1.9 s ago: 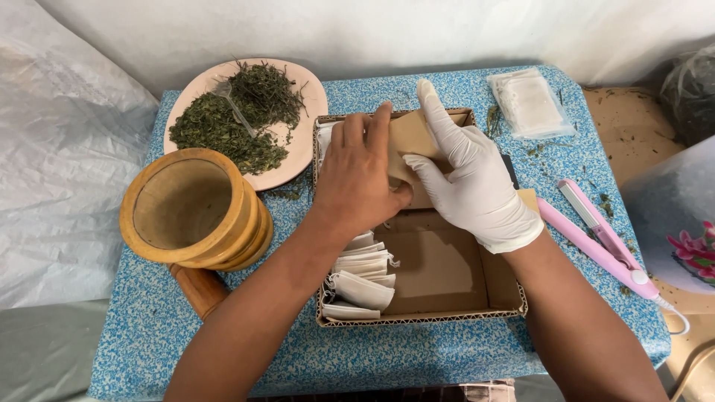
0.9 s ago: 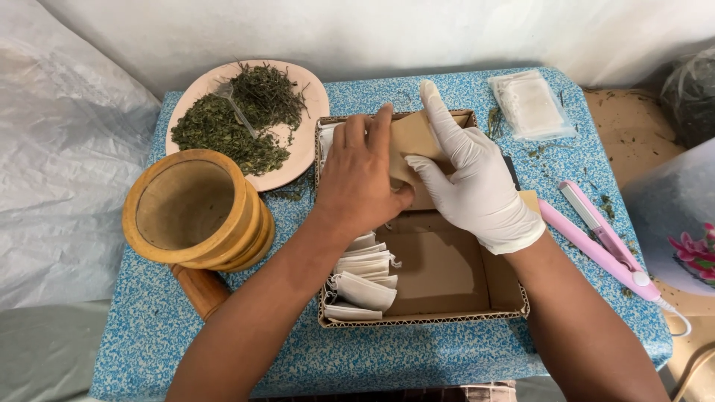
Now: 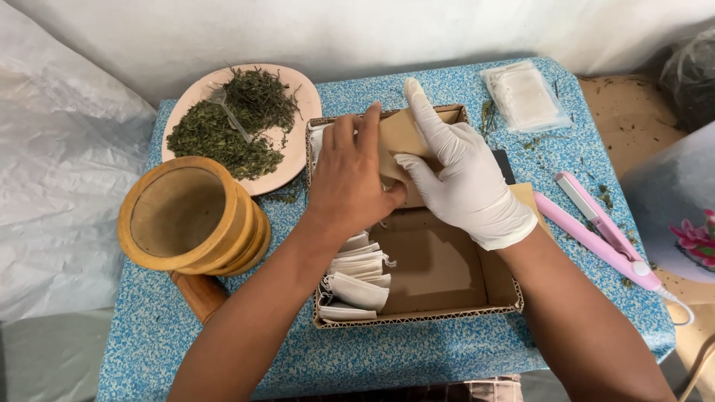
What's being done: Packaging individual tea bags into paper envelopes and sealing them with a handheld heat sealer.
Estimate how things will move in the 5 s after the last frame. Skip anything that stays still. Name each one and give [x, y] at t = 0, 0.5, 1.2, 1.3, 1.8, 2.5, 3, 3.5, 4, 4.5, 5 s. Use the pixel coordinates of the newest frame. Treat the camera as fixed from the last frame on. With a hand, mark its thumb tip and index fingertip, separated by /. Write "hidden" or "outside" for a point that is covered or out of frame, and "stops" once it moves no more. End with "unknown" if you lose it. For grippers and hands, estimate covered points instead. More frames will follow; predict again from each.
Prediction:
right hand: [408, 158]/[416, 90] [406, 158]/[416, 90] [406, 159]/[422, 81] stops

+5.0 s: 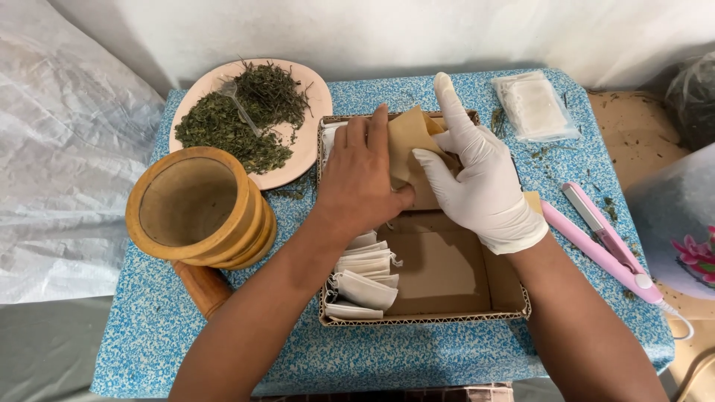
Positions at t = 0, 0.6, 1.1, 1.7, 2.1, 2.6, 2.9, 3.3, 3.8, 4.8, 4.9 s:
right hand: [426, 151]/[447, 81] [426, 152]/[447, 83] [426, 152]/[447, 83] [425, 152]/[446, 82] [426, 152]/[449, 83] [425, 152]/[448, 82] [424, 155]/[448, 82] [426, 142]/[463, 70] [428, 145]/[457, 75] [424, 153]/[446, 85] [426, 150]/[450, 85]

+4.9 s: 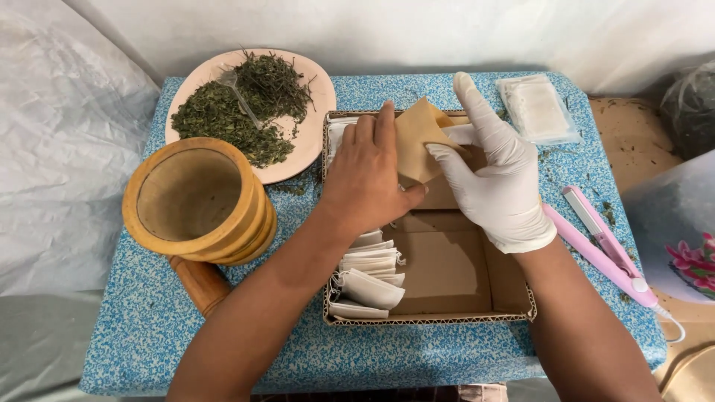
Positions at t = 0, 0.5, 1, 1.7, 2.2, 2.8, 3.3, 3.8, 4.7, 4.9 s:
brown kraft paper envelope: [414, 142] [418, 138] [415, 144] [417, 144] [413, 143] [415, 147] [412, 149] [408, 145] [471, 188] [484, 194]
left hand: [425, 190]/[388, 104] [430, 187]/[392, 102] [430, 187]/[395, 103] [429, 184]/[398, 102] [429, 187]/[401, 103] [438, 193]/[407, 96] [425, 186]/[396, 96] [434, 186]/[394, 89] [475, 235]/[478, 153] [483, 242]/[484, 159]
right hand: [435, 148]/[463, 83] [449, 140]/[477, 79] [447, 140]/[466, 86] [447, 144]/[462, 84] [443, 144]/[460, 84] [439, 149]/[445, 91] [423, 154]/[438, 97] [427, 158]/[454, 88] [529, 189]/[544, 143] [569, 194]/[592, 152]

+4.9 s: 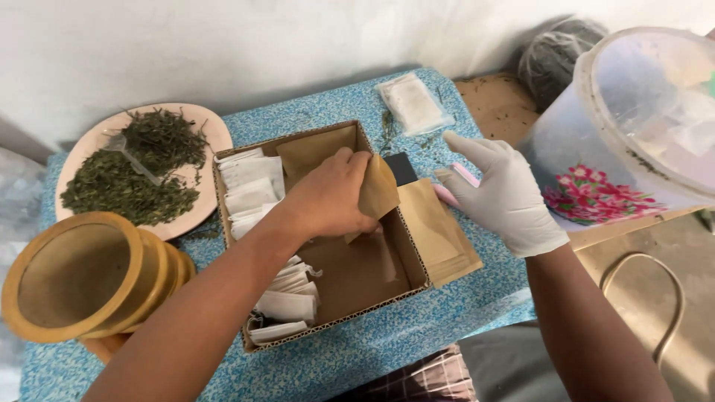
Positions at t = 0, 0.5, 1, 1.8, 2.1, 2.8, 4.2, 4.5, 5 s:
brown kraft paper envelope: [372, 192] [368, 191] [366, 192] [363, 194] [363, 192] [359, 201] stops
pink handheld heat sealer: [475, 195] [481, 199] [478, 185] [439, 175] [434, 172] [368, 149] [360, 161] [357, 162] [352, 162]
left hand: [380, 234]/[366, 161] [377, 243]/[359, 143] [373, 243]/[359, 145] [368, 242]/[354, 147] [376, 238]/[360, 145] [362, 236]/[333, 139] [367, 241]/[341, 170] [369, 241]/[343, 173] [372, 240]/[342, 179]
right hand: [438, 173]/[443, 134] [456, 204]/[475, 186] [458, 189]/[492, 182] [421, 185]/[407, 140] [416, 183]/[405, 132] [366, 169]/[348, 111] [354, 171]/[346, 119] [356, 170]/[344, 121] [351, 170]/[341, 120]

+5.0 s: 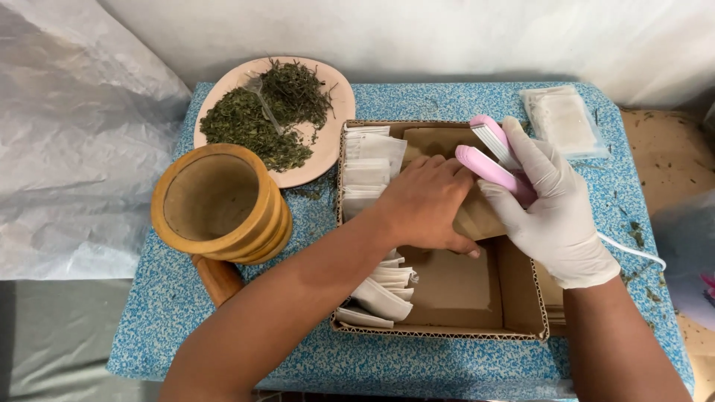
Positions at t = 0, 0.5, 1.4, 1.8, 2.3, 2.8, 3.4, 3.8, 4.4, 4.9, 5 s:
brown kraft paper envelope: [477, 214] [475, 214] [479, 194] [473, 175] [456, 159] [455, 170] stops
pink handheld heat sealer: [509, 174] [512, 175] [528, 170] [548, 156] [513, 159] [501, 168] [498, 163] stops
left hand: [477, 260]/[465, 185] [476, 260]/[465, 185] [486, 242]/[468, 165] [482, 224]/[459, 151] [481, 191]/[441, 131] [470, 195]/[446, 142] [468, 198]/[447, 123] [469, 201]/[444, 124] [468, 202]/[444, 135] [468, 200]/[445, 129] [468, 196]/[445, 135]
right hand: [492, 180]/[510, 124] [492, 184]/[509, 126] [510, 175]/[530, 119] [510, 158]/[517, 94] [492, 166]/[500, 129] [480, 178]/[497, 128] [479, 166]/[477, 133] [480, 167]/[480, 131] [475, 162]/[473, 137] [475, 166]/[475, 133] [478, 168]/[480, 132]

